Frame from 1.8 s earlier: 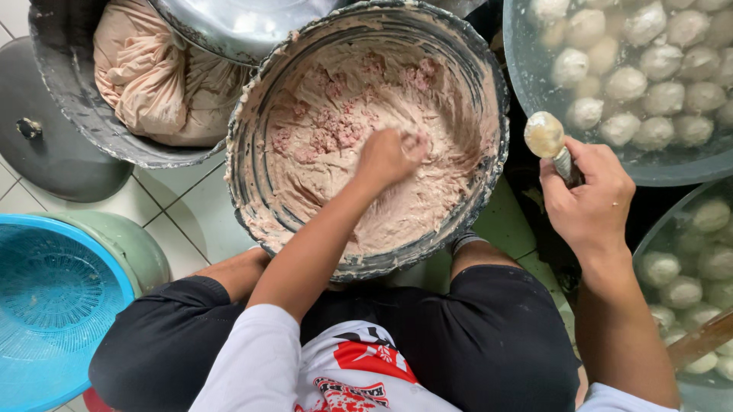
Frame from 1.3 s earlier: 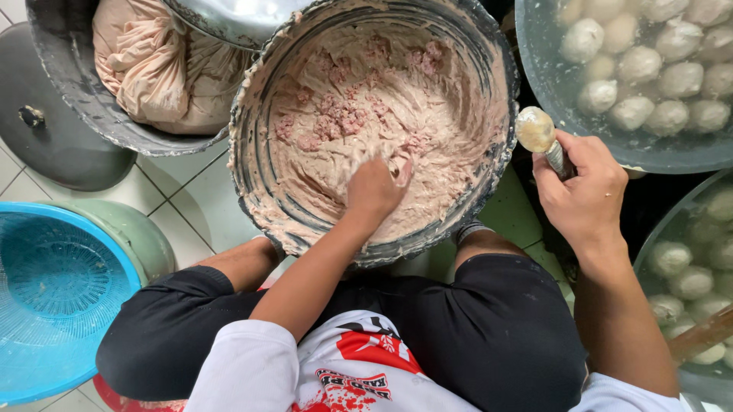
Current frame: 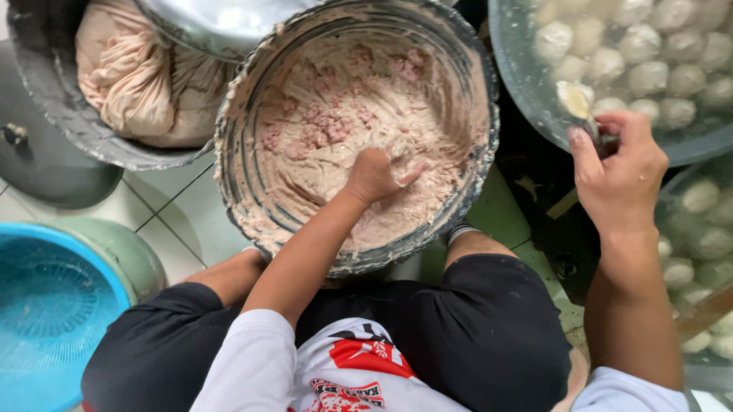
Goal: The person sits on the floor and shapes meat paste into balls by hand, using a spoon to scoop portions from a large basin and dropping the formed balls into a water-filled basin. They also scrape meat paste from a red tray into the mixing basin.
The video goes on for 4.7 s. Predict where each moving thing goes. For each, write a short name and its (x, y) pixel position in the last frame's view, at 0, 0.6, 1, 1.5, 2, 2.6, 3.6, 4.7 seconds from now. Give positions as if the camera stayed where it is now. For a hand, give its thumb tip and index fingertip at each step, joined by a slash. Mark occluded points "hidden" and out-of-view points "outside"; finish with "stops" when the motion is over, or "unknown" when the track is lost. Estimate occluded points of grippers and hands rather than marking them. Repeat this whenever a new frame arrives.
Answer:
metal spoon with wrapped handle: (583, 111) (598, 107) (461, 175) (540, 124) (592, 108) (567, 110) (534, 116) (492, 163)
meatball: hidden (426, 170) (431, 175) (413, 174) (420, 182) (424, 150) (429, 159) (429, 163)
left hand: (422, 173)/(403, 161) (444, 190)/(433, 171) (447, 186)/(434, 164) (420, 212)/(404, 192) (439, 182)/(425, 183) (441, 151)/(442, 151) (431, 201)/(417, 186) (448, 170)/(435, 155)
right hand: (577, 131)/(600, 124) (596, 131)/(609, 110) (477, 193)/(467, 153) (532, 138)/(542, 120) (592, 116)/(609, 105) (563, 142)/(579, 116) (541, 145)/(545, 109) (509, 183)/(505, 164)

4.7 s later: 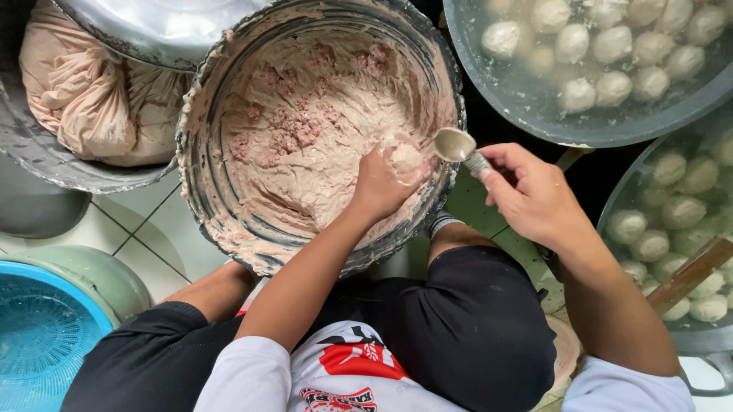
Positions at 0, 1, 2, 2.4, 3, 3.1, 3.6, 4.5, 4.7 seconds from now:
metal spoon with wrapped handle: (466, 153) (535, 93) (451, 157) (456, 157) (579, 66) (572, 73) (569, 74) (445, 162) (443, 142)
meatball: (404, 159) hidden (421, 155) (440, 144) hidden hidden hidden hidden hidden
meatball: hidden hidden hidden hidden hidden hidden (403, 138) (425, 153) (416, 149)
left hand: (424, 164)/(410, 150) (419, 195)/(408, 184) (435, 162)/(424, 143) (422, 164)/(401, 152) (411, 70)/(390, 66) (413, 80)/(396, 72) (423, 153)/(412, 135) (423, 171)/(410, 159) (410, 178)/(400, 166)
right hand: (484, 172)/(478, 154) (537, 118)/(549, 91) (470, 183)/(463, 152) (479, 166)/(465, 144) (571, 98)/(592, 65) (568, 102)/(589, 71) (572, 110)/(587, 83) (459, 175)/(445, 151) (464, 163)/(459, 133)

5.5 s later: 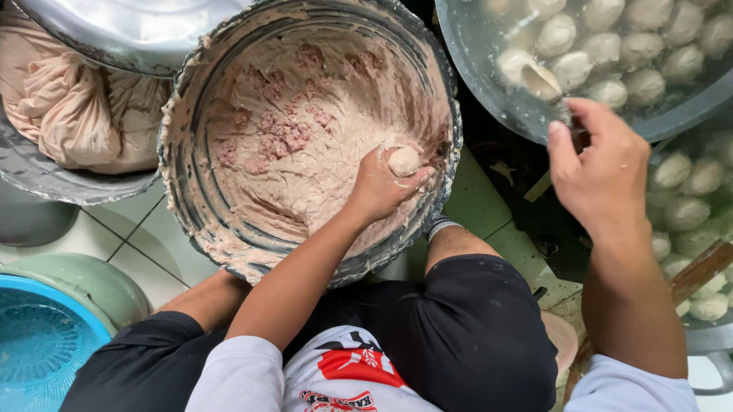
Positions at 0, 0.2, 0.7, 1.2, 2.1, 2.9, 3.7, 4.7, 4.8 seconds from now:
metal spoon with wrapped handle: (552, 95) (497, 134) (440, 184) (501, 111) (542, 83) (443, 161) (557, 62) (501, 156) (549, 123)
meatball: (403, 161) (408, 157) (421, 171) (486, 89) hidden hidden hidden hidden hidden
meatball: hidden hidden hidden hidden (403, 135) (422, 146) (399, 130) (489, 127) (541, 93)
left hand: (429, 170)/(419, 158) (426, 164)/(421, 158) (430, 182)/(419, 164) (391, 110)/(373, 116) (428, 144)/(419, 130) (422, 160)/(410, 141) (416, 116)/(402, 129) (414, 192)/(394, 184) (402, 191)/(381, 184)
right hand: (556, 127)/(567, 109) (509, 161)/(511, 140) (457, 200)/(443, 173) (516, 128)/(499, 106) (545, 115)/(561, 91) (457, 173)/(444, 153) (561, 95)/(572, 69) (513, 169)/(505, 142) (548, 144)/(552, 110)

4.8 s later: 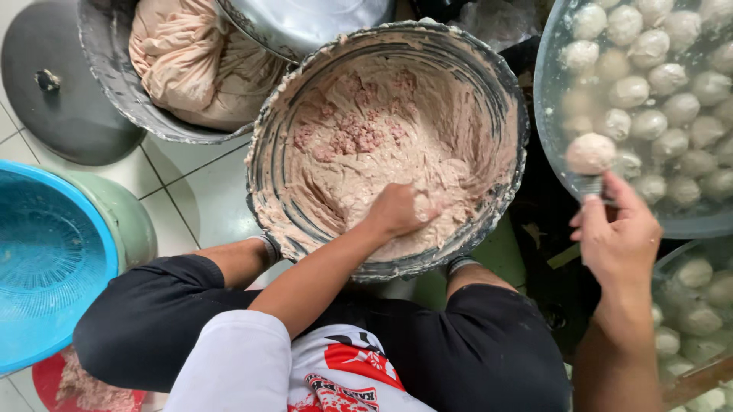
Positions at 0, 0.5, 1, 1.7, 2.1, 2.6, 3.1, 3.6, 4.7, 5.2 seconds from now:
metal spoon with wrapped handle: (591, 181) (603, 161) (545, 175) (502, 204) (622, 147) (622, 156) (478, 199) (565, 164) (498, 194) (481, 206)
meatball: hidden hidden (453, 166) (490, 183) hidden hidden hidden hidden hidden hidden
left hand: (438, 208)/(419, 198) (447, 172)/(423, 171) (471, 181)/(464, 173) (460, 202)/(445, 189) (400, 161)/(381, 159) (441, 179)/(424, 184) (461, 209)/(449, 190) (433, 229)/(423, 210) (468, 200)/(459, 178) (454, 214)/(444, 195)
right hand: (587, 197)/(597, 171) (601, 186)/(618, 165) (550, 202)/(555, 178) (517, 219)/(506, 191) (613, 175)/(641, 149) (621, 188)/(640, 168) (491, 225)/(488, 193) (565, 189)/(577, 167) (511, 218)/(516, 195) (496, 219)/(489, 201)

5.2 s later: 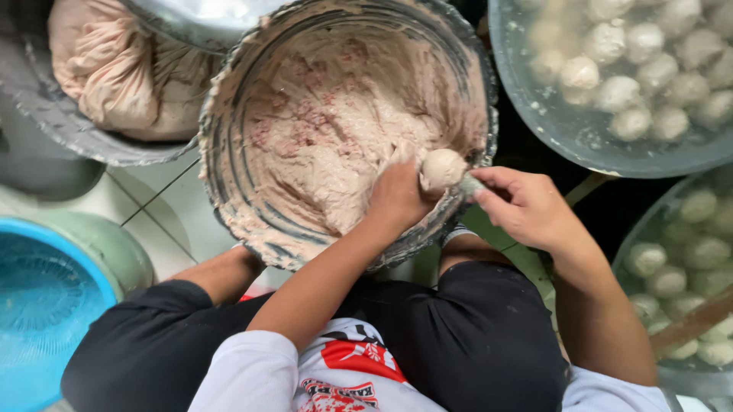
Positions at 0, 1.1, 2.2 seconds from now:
metal spoon with wrapped handle: (463, 181) (550, 122) (566, 116)
left hand: (438, 192)/(425, 173) (423, 170)/(414, 161) (427, 214)/(415, 199)
right hand: (480, 193)/(471, 173) (550, 151)/(568, 136) (571, 137)/(585, 125)

